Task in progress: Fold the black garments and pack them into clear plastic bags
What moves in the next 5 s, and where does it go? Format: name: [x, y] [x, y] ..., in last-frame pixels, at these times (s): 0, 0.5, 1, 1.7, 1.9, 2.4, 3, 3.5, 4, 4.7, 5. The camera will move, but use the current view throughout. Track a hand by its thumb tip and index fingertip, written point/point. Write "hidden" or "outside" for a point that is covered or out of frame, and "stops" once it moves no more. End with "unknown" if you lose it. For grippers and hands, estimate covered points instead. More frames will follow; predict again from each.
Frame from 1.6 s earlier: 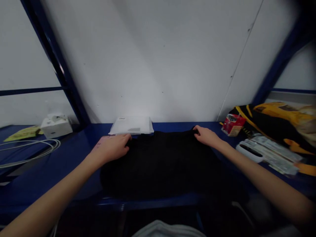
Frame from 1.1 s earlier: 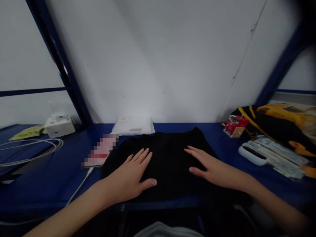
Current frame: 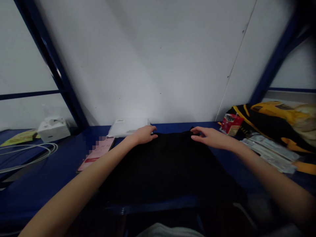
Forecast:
black garment: [167, 163] [168, 162] [167, 160] [169, 169] [169, 170] [169, 170] [169, 171] [169, 171] [167, 164] [164, 166] [158, 169]
left hand: [158, 136]/[157, 132] [154, 135]/[152, 135] [152, 132]/[152, 132] [148, 149]/[152, 150] [148, 150]/[151, 145] [121, 197]/[128, 186] [122, 185]/[123, 189] [121, 183]/[124, 180] [123, 151]/[122, 153] [123, 167]/[123, 159] [128, 190]/[127, 166]
right hand: [192, 137]/[190, 133] [191, 132]/[190, 131] [193, 129]/[192, 128] [200, 149]/[201, 151] [207, 153]/[202, 149] [229, 194]/[226, 192] [221, 155]/[221, 161] [223, 156]/[219, 159] [208, 149]/[209, 152] [176, 162]/[164, 148] [158, 162]/[149, 149]

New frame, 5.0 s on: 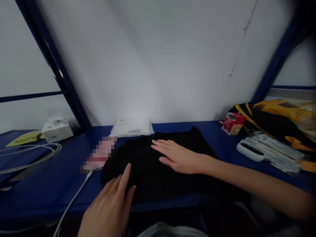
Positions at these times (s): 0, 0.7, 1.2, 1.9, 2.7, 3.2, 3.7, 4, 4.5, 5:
black garment: [160, 168] [165, 157] [179, 149] [176, 150] [187, 149] [191, 154] [187, 154] [186, 153] [176, 150] [185, 146]
left hand: [131, 189]/[130, 166] [144, 159]/[138, 141] [179, 176]/[185, 155] [158, 153]/[159, 143] [183, 138]/[184, 132] [191, 170]/[188, 152] [175, 163]/[178, 163] [172, 161]/[178, 159] [150, 131]/[152, 127] [126, 131]/[125, 134]
right hand: [161, 161]/[151, 148] [186, 134]/[180, 136] [191, 134]/[187, 135] [195, 132]/[190, 133] [193, 137]/[188, 138] [192, 138]/[187, 138] [195, 157]/[185, 149] [192, 163]/[179, 148] [188, 152]/[175, 145] [193, 146]/[182, 140]

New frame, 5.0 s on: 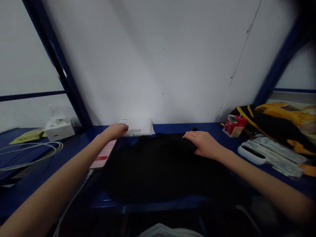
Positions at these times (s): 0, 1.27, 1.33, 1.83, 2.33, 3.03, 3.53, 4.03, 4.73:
black garment: [185, 147] [169, 150] [170, 149] [172, 147] [171, 143] [170, 138] [170, 143] [169, 141] hidden
clear plastic bag: [134, 128] [175, 134] [176, 135] [173, 136] [173, 137] [172, 132] [171, 136] [169, 136] [167, 136]
left hand: [127, 131]/[126, 134] [168, 157]/[175, 134] [168, 156]/[176, 134] [161, 145]/[160, 149] [164, 146]/[162, 149] [159, 146]/[158, 146] [155, 144]/[155, 144] [155, 141]/[156, 143] [157, 139]/[157, 141]
right hand: [194, 147]/[183, 141] [181, 159]/[174, 155] [183, 160]/[175, 154] [180, 147]/[172, 140] unknown

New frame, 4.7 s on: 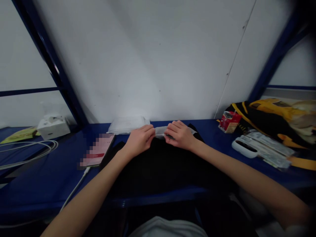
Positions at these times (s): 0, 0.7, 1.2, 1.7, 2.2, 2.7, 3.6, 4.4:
clear plastic bag: [162, 132] [157, 131] [179, 115] [194, 120] [203, 123] stops
black garment: [165, 163] [165, 163] [165, 163] [165, 163] [163, 161] [165, 161] [166, 161] [168, 157]
left hand: [153, 135]/[153, 137] [147, 130]/[146, 132] [154, 142]/[154, 133] [153, 144]/[153, 139] [141, 135]/[141, 136] [140, 133]/[140, 133] [141, 132]/[141, 133] [142, 130]/[141, 130]
right hand: [166, 135]/[166, 135] [176, 133]/[172, 123] [193, 119]/[184, 112] [197, 125]/[192, 121] [190, 129]/[187, 130] [193, 129]/[190, 127] [193, 128]/[193, 128] [197, 119]/[198, 119]

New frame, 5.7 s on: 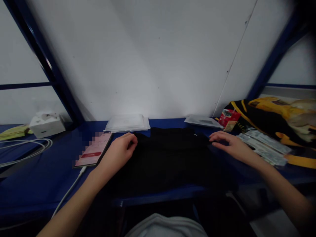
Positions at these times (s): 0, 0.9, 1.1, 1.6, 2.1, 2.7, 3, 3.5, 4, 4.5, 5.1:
black garment: [168, 161] [169, 164] [169, 164] [165, 157] [165, 158] [162, 156] [161, 156] [156, 157] [155, 156] [155, 157] [158, 151]
left hand: [137, 145]/[138, 147] [120, 202]/[129, 177] [112, 194]/[118, 187] [122, 151]/[120, 151] [121, 148]/[119, 151] [121, 149]/[121, 152] [117, 149]/[117, 145] [114, 171]/[111, 162] [112, 173]/[108, 165] [104, 193]/[113, 164] [118, 156]/[117, 139]
right hand: [213, 145]/[210, 143] [224, 187]/[214, 176] [225, 180]/[220, 179] [210, 149]/[209, 152] [208, 147]/[208, 151] [200, 136]/[201, 137] [197, 134]/[198, 134] [178, 147]/[178, 143] [175, 143]/[178, 143] [175, 144]/[176, 143] [183, 128]/[181, 132]

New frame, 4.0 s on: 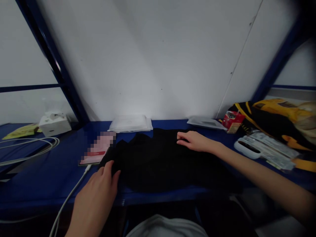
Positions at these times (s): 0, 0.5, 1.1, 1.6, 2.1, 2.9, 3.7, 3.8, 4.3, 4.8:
black garment: [158, 157] [157, 158] [160, 152] [179, 147] [173, 147] [163, 137] [183, 137] [182, 138] [184, 140] [174, 138]
left hand: [116, 172]/[113, 164] [108, 190]/[117, 163] [122, 155]/[122, 139] [174, 163]/[185, 153] [157, 149]/[150, 138] [138, 124]/[134, 110] [178, 159]/[191, 149] [173, 158]/[188, 146] [170, 144]/[174, 143] [162, 138]/[170, 132]
right hand: [178, 144]/[181, 145] [178, 145]/[179, 144] [185, 129]/[184, 133] [189, 125]/[187, 130] [193, 122]/[191, 125] [189, 129]/[188, 131] [190, 134]/[189, 134] [191, 134]/[189, 133] [193, 145]/[180, 138] [177, 145]/[170, 129]

